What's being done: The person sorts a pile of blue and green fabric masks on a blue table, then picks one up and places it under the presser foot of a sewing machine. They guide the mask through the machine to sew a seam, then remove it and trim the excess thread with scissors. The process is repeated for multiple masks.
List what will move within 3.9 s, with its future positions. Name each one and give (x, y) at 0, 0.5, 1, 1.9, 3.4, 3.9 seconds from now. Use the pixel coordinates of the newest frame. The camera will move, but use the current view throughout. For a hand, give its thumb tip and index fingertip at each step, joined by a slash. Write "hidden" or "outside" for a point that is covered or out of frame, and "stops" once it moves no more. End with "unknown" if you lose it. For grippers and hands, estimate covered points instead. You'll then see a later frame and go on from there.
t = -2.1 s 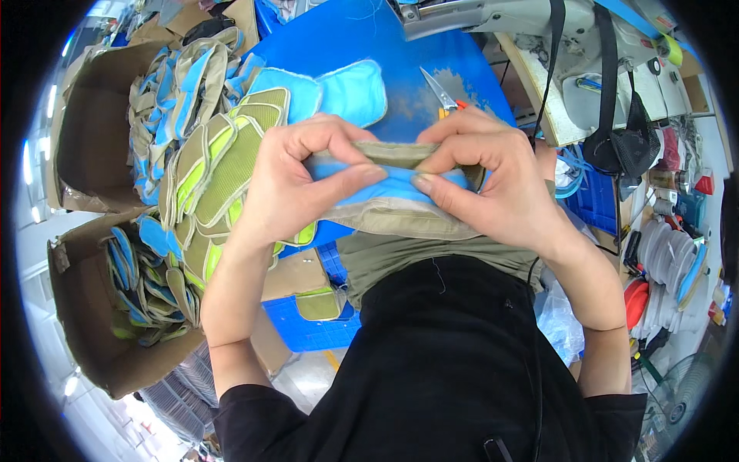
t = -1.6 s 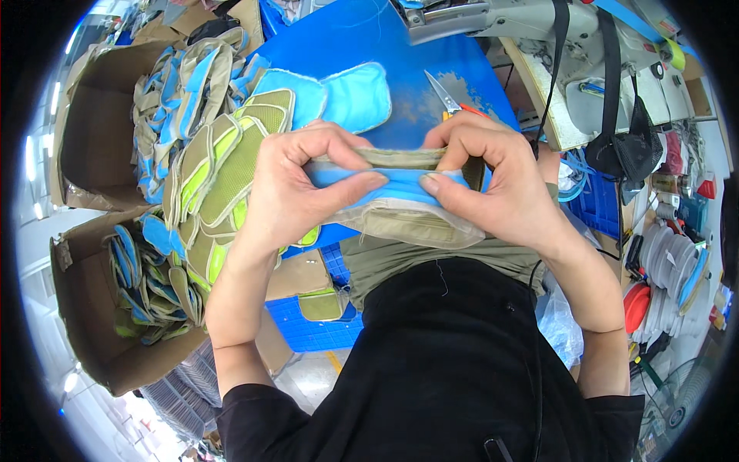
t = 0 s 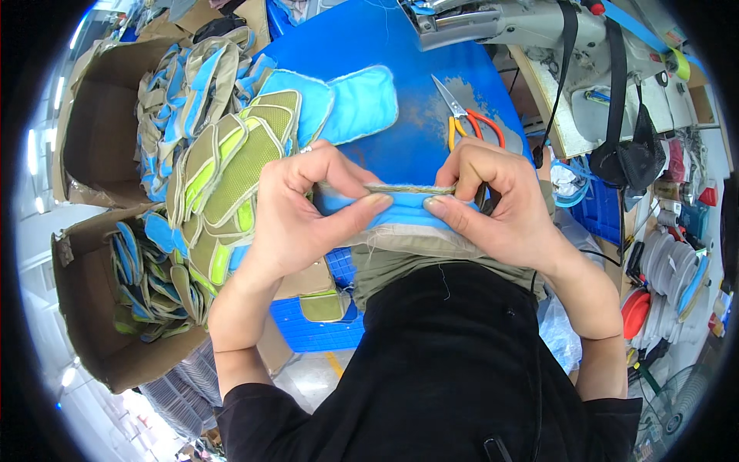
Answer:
blue and khaki fabric piece with green mesh panel: (406, 215) (405, 228) (395, 219) (404, 85) (388, 74) (431, 109)
left hand: (380, 205)/(360, 206) (381, 204)/(360, 198) (373, 181)/(348, 169) (365, 7)/outside (391, 184)/(389, 170) (387, 174)/(393, 145)
right hand: (434, 208)/(466, 208) (439, 227)/(422, 207) (434, 218)/(419, 206) (430, 53)/(411, 53) (440, 63)/(430, 66) (480, 170)/(470, 188)

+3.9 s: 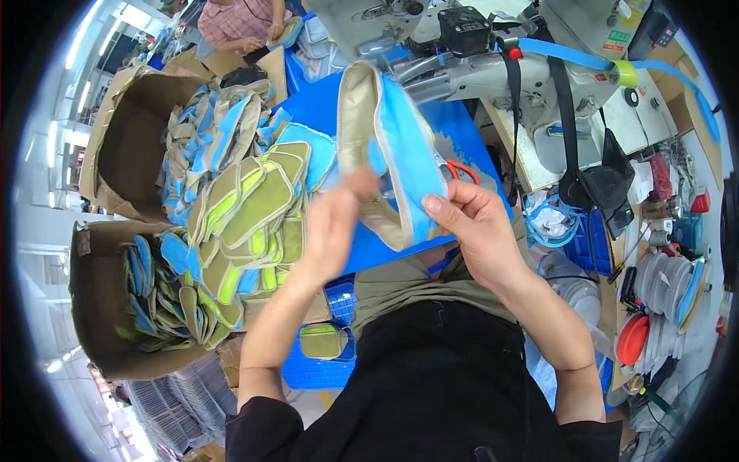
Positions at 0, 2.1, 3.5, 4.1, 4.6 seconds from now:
left hand: (368, 207)/(374, 186) (414, 228)/(422, 222) (424, 227)/(431, 216) (428, 225)/(436, 212) (386, 160)/(376, 133)
right hand: (428, 197)/(425, 212) (402, 110)/(397, 123) (401, 116)/(402, 109) (409, 152)/(405, 137) (408, 155)/(406, 159)

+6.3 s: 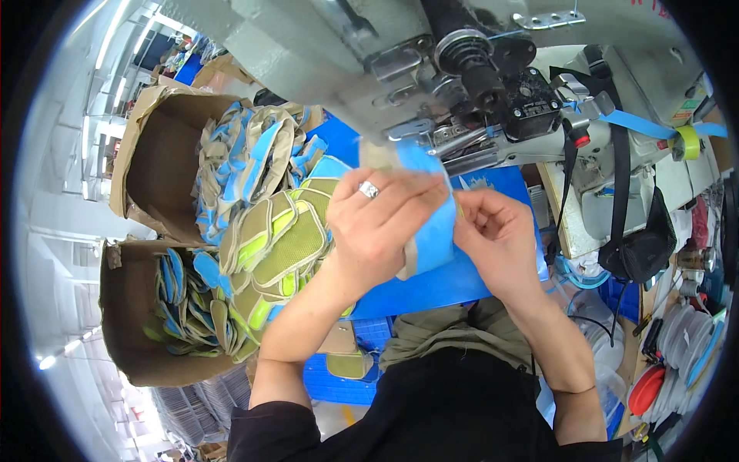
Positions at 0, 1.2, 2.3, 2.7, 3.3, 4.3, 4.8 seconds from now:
blue and khaki fabric piece with green mesh panel: (423, 208) (422, 203) (417, 190) (417, 188) (407, 203) (423, 206) (407, 220)
left hand: (426, 214)/(436, 193) (438, 219)/(440, 204) (437, 205)/(433, 192) (432, 197)/(434, 186) (413, 193)/(410, 177) (427, 198)/(431, 176) (424, 203)/(427, 178)
right hand: (447, 220)/(442, 204) (436, 210)/(442, 201) (426, 194)/(437, 182) (431, 190)/(436, 173) (420, 190)/(438, 174) (438, 198)/(435, 180) (434, 225)/(432, 200)

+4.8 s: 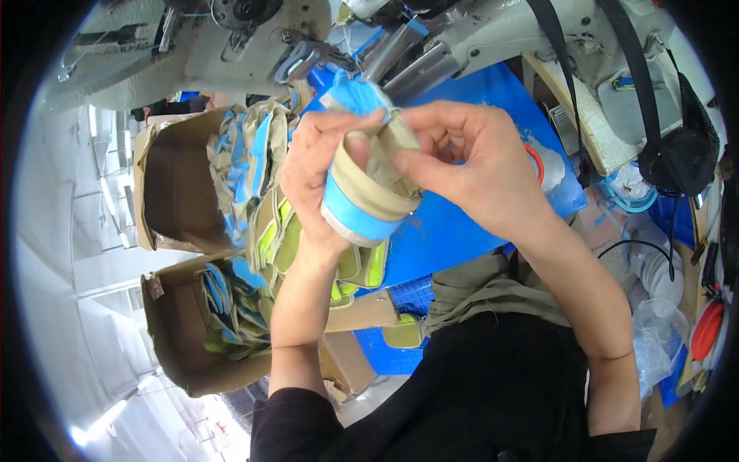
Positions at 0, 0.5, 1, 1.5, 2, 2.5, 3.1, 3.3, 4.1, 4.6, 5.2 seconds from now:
blue and khaki fabric piece with green mesh panel: (367, 167) (383, 165) (354, 147) (351, 150) (387, 152) (367, 138) (371, 136) (371, 132) (385, 134) (395, 153) (397, 153)
left hand: (379, 142)/(376, 113) (397, 172)/(389, 123) (360, 117)/(360, 90) (358, 119)/(363, 92) (377, 140)/(375, 94) (312, 137)/(339, 118) (377, 115)/(371, 98) (386, 114)/(378, 99) (391, 103)/(377, 94) (387, 97)/(363, 77) (386, 82)/(351, 61)
right hand: (400, 164)/(396, 137) (405, 153)/(396, 124) (390, 136)/(386, 110) (386, 133)/(383, 114) (396, 126)/(389, 106) (381, 129)/(383, 101) (391, 130)/(397, 114) (397, 128)/(402, 113) (406, 131)/(407, 104) (407, 119)/(401, 103) (409, 123)/(401, 107)

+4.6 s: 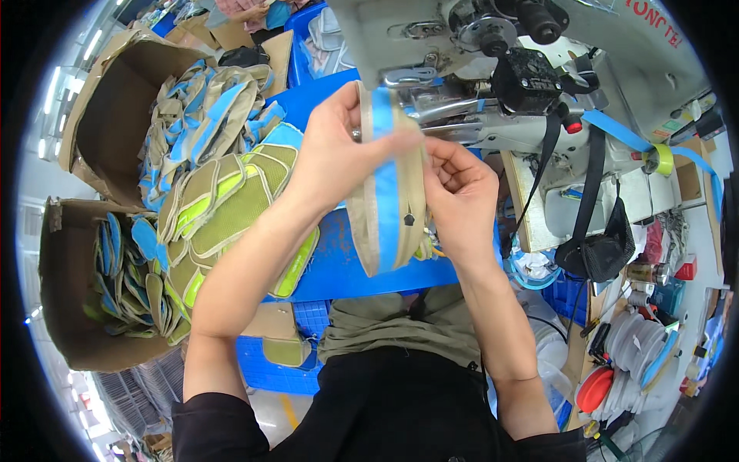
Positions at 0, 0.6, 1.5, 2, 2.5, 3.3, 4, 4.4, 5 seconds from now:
blue and khaki fabric piece with green mesh panel: (390, 182) (396, 184) (375, 178) (392, 184) (396, 180) (388, 157) (385, 157) (387, 159) (389, 163)
left hand: (414, 135)/(396, 106) (423, 124)/(396, 88) (375, 145)/(376, 129) (410, 177)/(407, 159) (421, 165)/(415, 151) (399, 125)/(392, 112) (382, 152)/(385, 125) (369, 127)/(371, 110) (386, 154)/(394, 147)
right hand: (415, 160)/(413, 143) (421, 165)/(415, 148) (408, 188)/(409, 165) (420, 240)/(417, 224) (422, 242)/(424, 226) (413, 196)/(412, 182) (391, 205)/(399, 213) (410, 203)/(415, 228) (422, 188)/(436, 169)

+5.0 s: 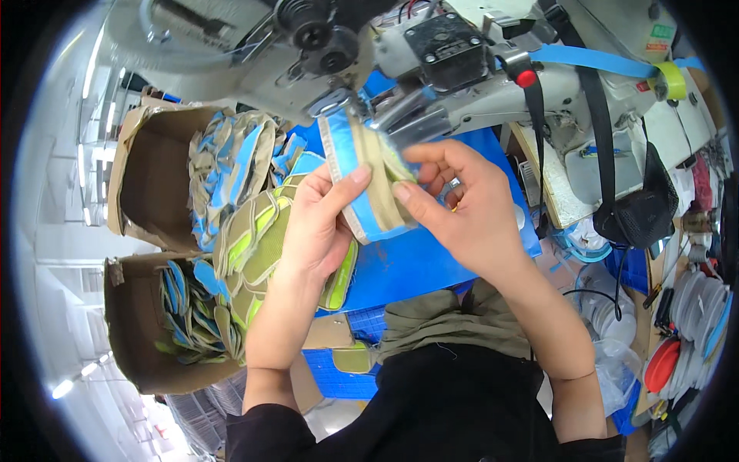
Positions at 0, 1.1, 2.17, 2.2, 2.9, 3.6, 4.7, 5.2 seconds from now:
blue and khaki fabric piece with green mesh panel: (367, 176) (378, 166) (358, 170) (359, 172) (364, 160) (357, 155) (377, 162) (375, 167)
left hand: (361, 169)/(373, 159) (379, 142)/(382, 137) (364, 161)/(370, 148) (362, 161)/(371, 150) (380, 155)/(381, 139) (369, 154)/(367, 135) (380, 162)/(386, 141) (270, 183)/(204, 168)
right hand: (402, 191)/(415, 168) (402, 188)/(404, 177) (400, 184)/(400, 161) (396, 186)/(399, 163) (395, 170)/(395, 153) (388, 173)/(391, 151) (408, 185)/(402, 158) (440, 200)/(438, 172)

